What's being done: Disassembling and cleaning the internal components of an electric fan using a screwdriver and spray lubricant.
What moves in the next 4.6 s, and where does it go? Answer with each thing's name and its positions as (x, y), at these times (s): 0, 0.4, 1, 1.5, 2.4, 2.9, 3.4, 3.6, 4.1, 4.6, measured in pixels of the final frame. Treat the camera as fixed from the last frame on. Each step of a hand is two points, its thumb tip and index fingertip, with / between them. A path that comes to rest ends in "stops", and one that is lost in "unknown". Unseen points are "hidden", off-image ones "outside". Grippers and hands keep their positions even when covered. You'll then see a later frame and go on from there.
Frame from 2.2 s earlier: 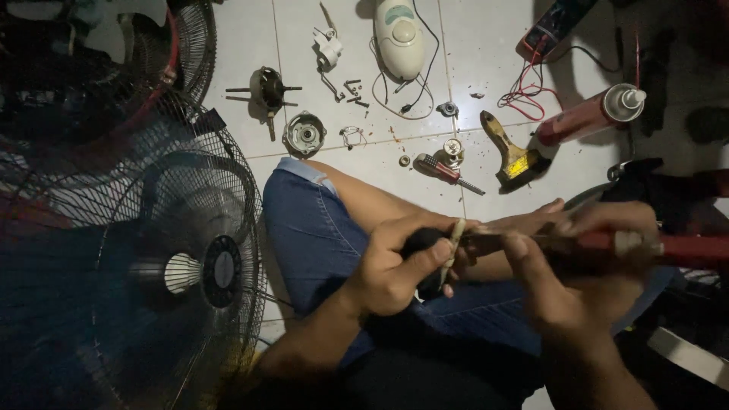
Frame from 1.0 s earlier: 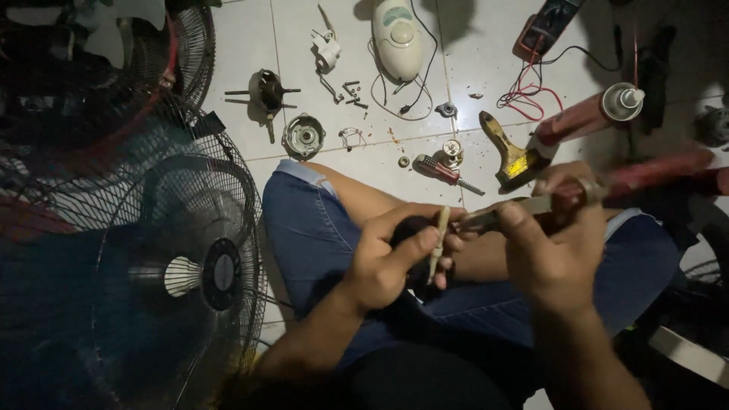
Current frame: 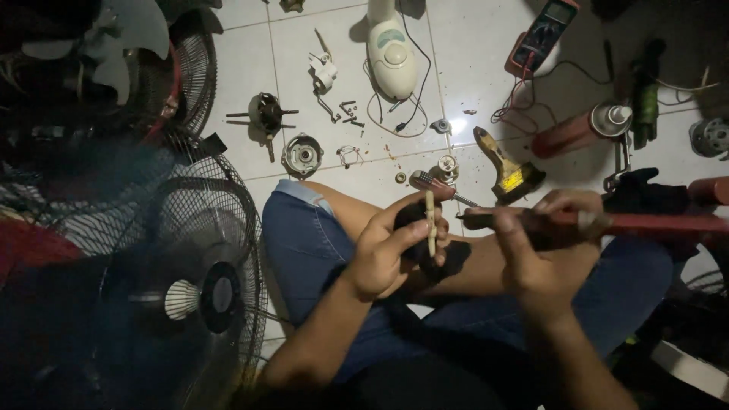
red-handled knife: (592, 224) (580, 259) (579, 286) (578, 304) (585, 281) (534, 352) (572, 327) (577, 321) (583, 295) (584, 268)
cream plastic shaft: (431, 223) (436, 231) (442, 226) (444, 231) (453, 242) stops
black cloth: (427, 237) (418, 235) (416, 244) (413, 249) (417, 262) stops
left hand: (427, 227)/(448, 192) (436, 240)/(440, 209) (441, 247)/(445, 219) (441, 254)/(444, 227) (449, 267)/(451, 242) (445, 271)/(445, 245) (445, 269)/(442, 245) (446, 269)/(444, 245) (448, 268)/(448, 238) (449, 266)/(450, 236)
right hand: (506, 218)/(548, 208) (503, 232)/(604, 253) (493, 241)/(540, 246) (486, 256)/(533, 265) (616, 280)/(552, 306) (481, 320)/(508, 317) (537, 300)/(536, 310) (560, 294)/(543, 321) (508, 268)/(574, 280) (488, 253)/(531, 263)

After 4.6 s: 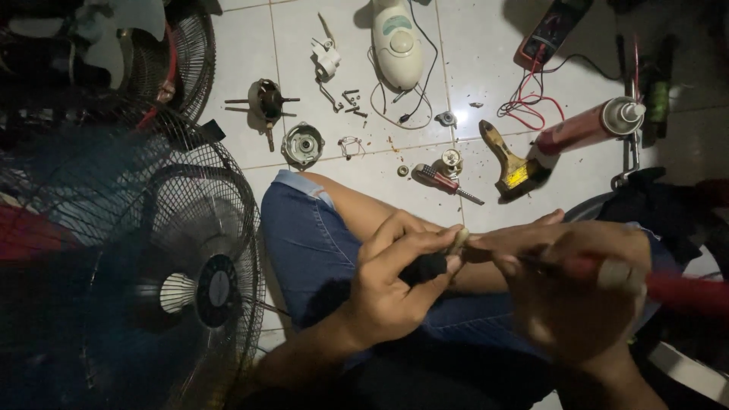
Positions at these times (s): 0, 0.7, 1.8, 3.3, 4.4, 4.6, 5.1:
red-handled knife: (598, 271) (581, 205) (604, 264) (601, 301) (584, 301) (591, 302) (590, 294)
black cloth: (424, 268) (422, 267) (424, 261) (424, 264) (416, 249) stops
left hand: (456, 266)/(458, 235) (456, 277)/(459, 249) (458, 264)/(470, 237) (457, 265)/(458, 242) (445, 249)/(457, 228) stops
right hand: (497, 254)/(543, 265) (521, 243)/(540, 213) (525, 249)/(575, 238) (528, 264)/(592, 271) (509, 255)/(560, 259) (514, 258)/(567, 261) (514, 254)/(566, 257)

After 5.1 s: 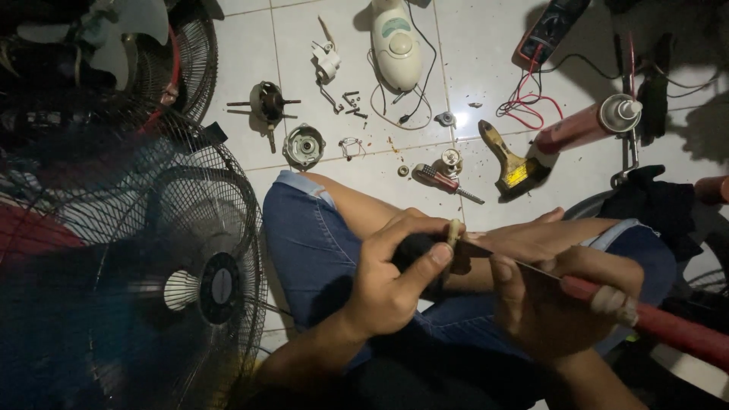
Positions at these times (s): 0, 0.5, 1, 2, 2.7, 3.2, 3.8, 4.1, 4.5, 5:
red-handled knife: (590, 292) (593, 290) (573, 320) (595, 304) (584, 305) (599, 267) (591, 213) (609, 265) (578, 357) (527, 366)
cream plastic shaft: (452, 239) (452, 239) (451, 237) (450, 255) (455, 243) (456, 244) (457, 262) (459, 265) (459, 253) (451, 258)
black cloth: (416, 253) (415, 252) (413, 255) (414, 260) (416, 261) (417, 261) (419, 269) stops
left hand: (445, 253)/(456, 231) (446, 255)/(455, 234) (444, 257)/(449, 235) (444, 264)/(453, 241) (447, 262)/(455, 239) (449, 264)/(456, 242) (454, 273)/(465, 251) (452, 273)/(464, 251) (450, 275)/(456, 251) (448, 276)/(448, 253)
right hand: (514, 253)/(566, 255) (512, 249)/(559, 261) (482, 266)/(499, 288) (513, 260)/(555, 260) (491, 264)/(505, 285) (502, 244)/(562, 231) (514, 252)/(549, 217) (521, 262)/(587, 243) (493, 307)/(510, 314) (480, 306)/(502, 324)

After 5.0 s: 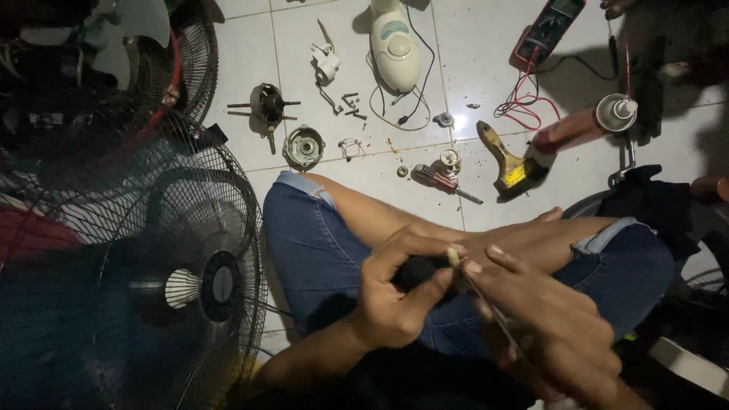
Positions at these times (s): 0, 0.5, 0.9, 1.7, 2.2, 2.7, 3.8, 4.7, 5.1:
red-handled knife: (530, 367) (508, 369) (565, 366) (564, 359) (618, 301) (591, 304) (596, 243) (595, 253) (582, 289)
cream plastic shaft: (453, 259) (451, 258) (454, 263) (460, 260) (451, 263) (450, 262) (460, 256) (440, 245) (445, 247)
black cloth: (417, 272) (417, 273) (419, 275) (421, 273) (415, 257) (414, 258) (420, 272) (409, 245) (413, 246)
left hand: (451, 277)/(450, 253) (452, 278)/(451, 252) (454, 282)/(453, 257) (451, 277)/(457, 253) (439, 258)/(456, 229) (438, 260)/(455, 233) (461, 276)/(460, 253) (437, 246)/(450, 218) (436, 243)/(451, 220)
right hand: (482, 306)/(504, 325) (468, 324)/(517, 359) (489, 308)/(495, 282) (485, 294)/(492, 274) (532, 266)/(587, 255) (504, 263)/(532, 266) (508, 266)/(546, 243) (510, 250)/(558, 241) (489, 251)/(532, 275)

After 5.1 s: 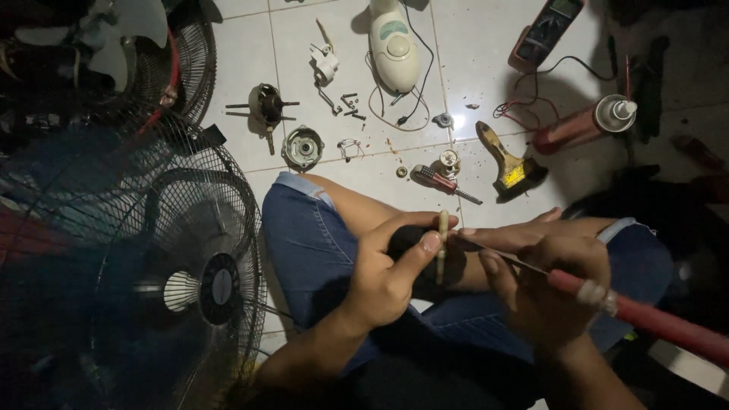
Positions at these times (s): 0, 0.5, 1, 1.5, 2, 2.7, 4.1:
red-handled knife: (579, 287) (593, 204) (474, 164) (466, 156) (481, 160) stops
cream plastic shaft: (442, 246) (425, 222) (393, 207) (405, 199) (427, 187) (429, 190) (434, 180)
black cloth: (410, 245) (416, 236) (396, 226) (405, 215) (409, 197) (420, 193) (408, 191)
left hand: (433, 242)/(448, 219) (420, 218)/(426, 195) (386, 190)/(392, 185) (397, 188)/(403, 180) (413, 182)/(422, 171) (438, 204)/(429, 169) (409, 188)/(412, 200)
right hand: (486, 250)/(529, 273) (500, 204)/(522, 199) (484, 188)/(488, 182) (475, 170)/(479, 169) (422, 206)/(422, 189) (438, 207)/(429, 195) (452, 188)/(449, 181)

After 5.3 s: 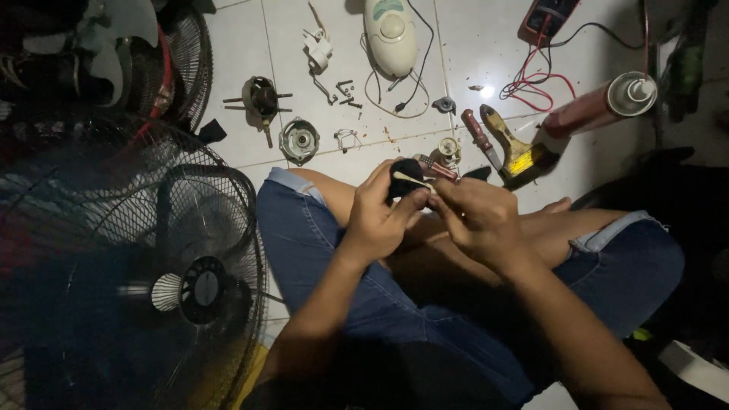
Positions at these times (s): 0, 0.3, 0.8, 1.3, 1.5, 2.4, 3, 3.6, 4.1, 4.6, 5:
cream plastic shaft: (415, 181) (418, 189) (424, 188) (424, 192) (428, 199) (436, 203) (438, 188) (428, 201) (435, 190) (422, 199) (418, 205)
black cloth: (407, 178) (407, 186) (379, 175) (414, 182) (401, 199) (410, 202) (398, 194) (406, 196) (396, 196) (399, 201) (392, 208)
left hand: (434, 196)/(429, 176) (420, 182)/(420, 193) (349, 160)/(385, 168) (426, 200)/(420, 165) (418, 200)/(415, 188) (419, 193)/(396, 204) (393, 194)/(409, 199) (421, 205)/(411, 196) (381, 196)/(405, 186) (423, 205)/(416, 184) (402, 198)/(403, 200)
right hand: (435, 197)/(432, 190) (437, 203)/(429, 198) (442, 201)/(436, 195) (446, 200)/(438, 190) (437, 206)/(433, 196) (436, 201)/(441, 192) (457, 192)/(454, 184) (449, 194)/(439, 190) (462, 186)/(454, 184) (442, 216)/(438, 198) (436, 206)/(421, 209)

